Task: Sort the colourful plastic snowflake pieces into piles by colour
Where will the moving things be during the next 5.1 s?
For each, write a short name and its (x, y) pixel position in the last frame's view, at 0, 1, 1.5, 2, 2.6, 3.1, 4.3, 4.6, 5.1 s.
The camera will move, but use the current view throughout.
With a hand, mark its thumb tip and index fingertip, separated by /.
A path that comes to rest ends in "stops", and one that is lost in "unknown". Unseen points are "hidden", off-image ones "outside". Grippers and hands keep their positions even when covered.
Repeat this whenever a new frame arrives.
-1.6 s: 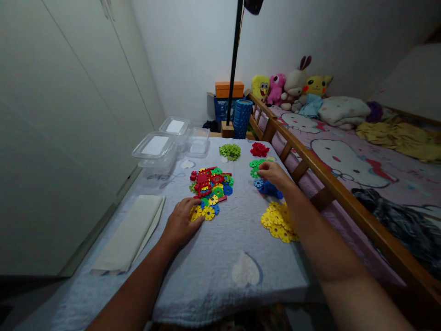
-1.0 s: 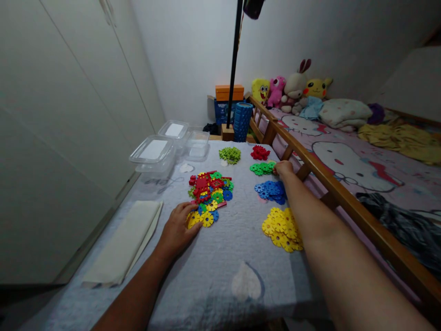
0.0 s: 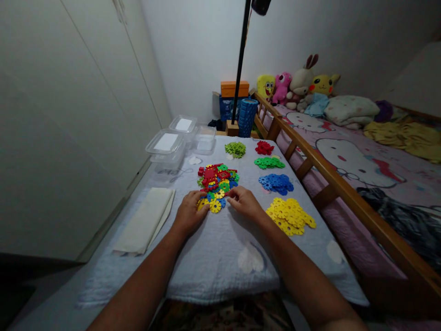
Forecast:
blue snowflake piece: hidden (228, 194) (277, 180) (273, 179) hidden hidden hidden hidden hidden
blue snowflake piece: (222, 202) (222, 202) (222, 202) (222, 202) (222, 201) (222, 201) (287, 179) hidden hidden
yellow snowflake piece: (203, 204) (203, 204) (203, 204) (203, 204) (201, 202) (202, 202) (215, 194) (217, 185) (211, 186)
left hand: (207, 204)/(207, 196) (207, 203)/(206, 196) (207, 203)/(207, 197) (206, 204)/(206, 196) (204, 203)/(203, 195) (202, 206)/(201, 195) (213, 207)/(214, 191) (218, 200)/(218, 189) (211, 195)/(211, 188)
right hand: (229, 200)/(228, 199) (233, 195)/(231, 195) (279, 180)/(278, 179) (273, 179)/(271, 180) (223, 206)/(218, 200) (225, 206)/(217, 200) (288, 180)/(289, 180) (286, 177)/(285, 177) (230, 197)/(229, 197)

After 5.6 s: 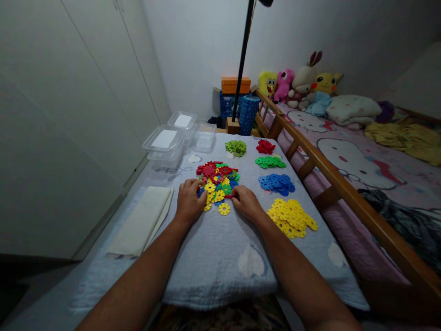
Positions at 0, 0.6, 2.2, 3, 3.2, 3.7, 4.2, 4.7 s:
red square frame piece: hidden hidden (225, 171) (225, 171) (225, 171) (232, 162) (266, 147) (262, 146)
left hand: (205, 191)/(206, 185) (206, 184)/(204, 180) (203, 173)/(203, 173) (198, 171)/(202, 171) (198, 171)/(201, 170) (200, 171)/(202, 171) stops

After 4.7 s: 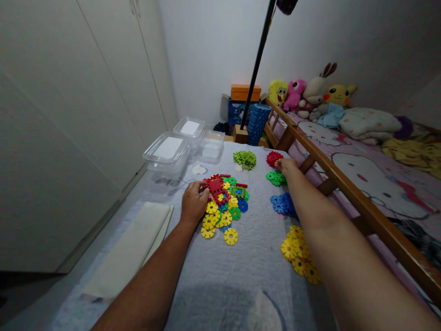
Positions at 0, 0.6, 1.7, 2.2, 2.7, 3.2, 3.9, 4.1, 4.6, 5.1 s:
red solid toothed plate: (216, 186) (216, 186) (217, 183) (263, 162) (274, 160) (274, 160) (274, 160) hidden hidden hidden
small lime green piece: hidden hidden hidden hidden hidden hidden (239, 194) (239, 190) (247, 160) (241, 162)
left hand: (207, 189)/(208, 187) (206, 189)/(208, 186) (202, 189)/(206, 182) (200, 187)/(201, 178) stops
right hand: (273, 156)/(275, 156) (263, 163)/(265, 160) (223, 182)/(224, 180) (264, 164)/(270, 162) (281, 157)/(283, 154) (283, 158)/(285, 156) (241, 199)/(237, 189) (242, 196)/(239, 188) (247, 160)/(247, 157) (241, 161)/(242, 157)

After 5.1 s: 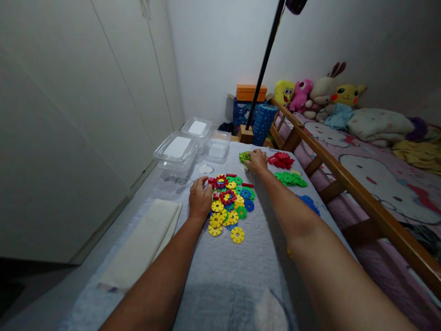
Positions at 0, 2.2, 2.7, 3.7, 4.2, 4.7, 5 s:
right hand: (247, 161)/(247, 157) (295, 165)/(294, 164) (238, 178)/(234, 177) unknown

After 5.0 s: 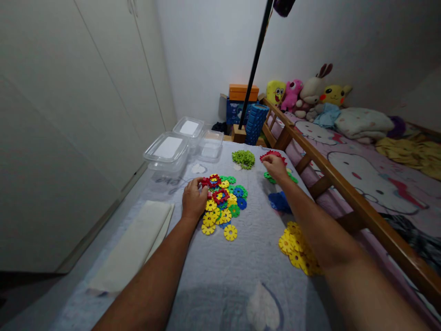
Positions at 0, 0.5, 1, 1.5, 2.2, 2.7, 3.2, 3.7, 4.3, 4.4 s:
green snowflake piece: (232, 179) (231, 179) (246, 175) (276, 173) (268, 175) hidden hidden hidden hidden hidden
red square frame piece: (214, 179) (214, 179) (214, 179) (214, 179) (214, 179) (214, 180) (219, 176) (271, 159) stops
right hand: (264, 164)/(260, 163) (234, 181)/(231, 177) (248, 176)/(248, 176) (273, 173)/(276, 172) (270, 173)/(267, 172) (218, 178)/(218, 171) (224, 173)/(225, 174) (271, 159)/(275, 158) (276, 156)/(277, 154) (275, 155)/(277, 153)

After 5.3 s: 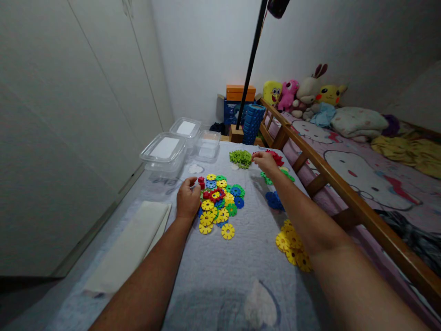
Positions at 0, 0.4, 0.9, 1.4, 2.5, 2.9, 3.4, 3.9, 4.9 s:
yellow snowflake piece: (211, 177) (211, 177) (212, 176) (259, 175) hidden hidden hidden hidden hidden
red square frame piece: (216, 195) (216, 195) (216, 195) (216, 195) (216, 195) (216, 195) (218, 194) (228, 181) (268, 155)
right hand: (253, 161)/(250, 160) (217, 178)/(212, 176) (214, 177)/(210, 174) (260, 175)/(259, 173) (261, 207)/(258, 206) (226, 196)/(217, 194) (225, 196)/(220, 195) (236, 186)/(234, 185) (273, 155)/(270, 154)

